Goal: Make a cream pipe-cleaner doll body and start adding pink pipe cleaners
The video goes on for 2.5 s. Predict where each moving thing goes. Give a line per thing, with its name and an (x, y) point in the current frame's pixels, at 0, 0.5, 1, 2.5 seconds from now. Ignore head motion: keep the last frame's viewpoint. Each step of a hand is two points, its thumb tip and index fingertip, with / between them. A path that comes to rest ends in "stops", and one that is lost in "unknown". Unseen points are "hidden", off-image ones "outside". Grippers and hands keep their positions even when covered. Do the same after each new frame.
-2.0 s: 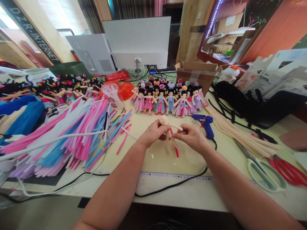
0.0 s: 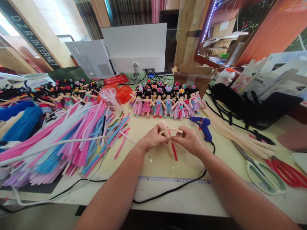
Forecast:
cream pipe-cleaner doll body: (166, 133) (168, 133) (169, 132) (163, 125)
left hand: (170, 141)/(168, 131) (171, 141)/(169, 131) (172, 141)/(169, 131) (167, 131)/(162, 122)
right hand: (171, 137)/(179, 139) (173, 136)/(181, 138) (175, 135)/(178, 135) (167, 134)/(168, 135)

